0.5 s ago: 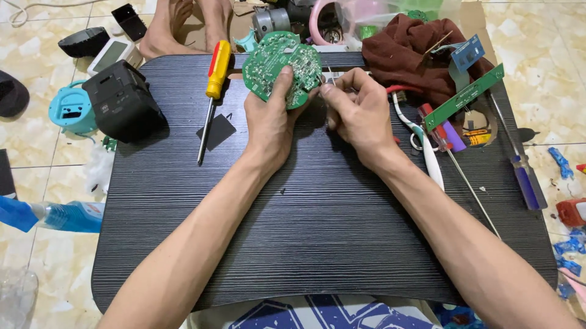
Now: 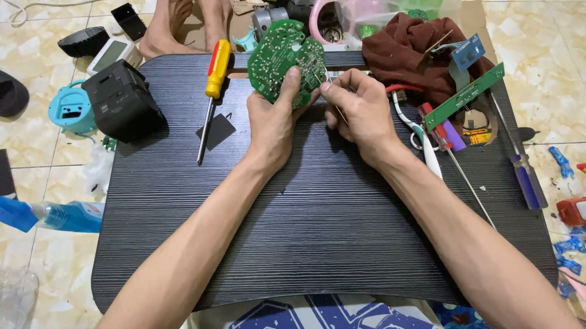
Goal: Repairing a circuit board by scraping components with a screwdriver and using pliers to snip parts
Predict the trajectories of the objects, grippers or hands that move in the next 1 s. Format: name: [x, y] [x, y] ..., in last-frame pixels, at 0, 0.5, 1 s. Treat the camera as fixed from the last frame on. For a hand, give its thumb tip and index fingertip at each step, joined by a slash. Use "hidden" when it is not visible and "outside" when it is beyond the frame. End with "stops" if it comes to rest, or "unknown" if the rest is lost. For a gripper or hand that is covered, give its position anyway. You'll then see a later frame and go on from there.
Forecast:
left hand: [297, 64]/[295, 68] [296, 69]/[298, 76] [293, 72]/[295, 82]
right hand: [324, 86]/[328, 91] [321, 93]/[328, 98] [318, 98]/[326, 103]

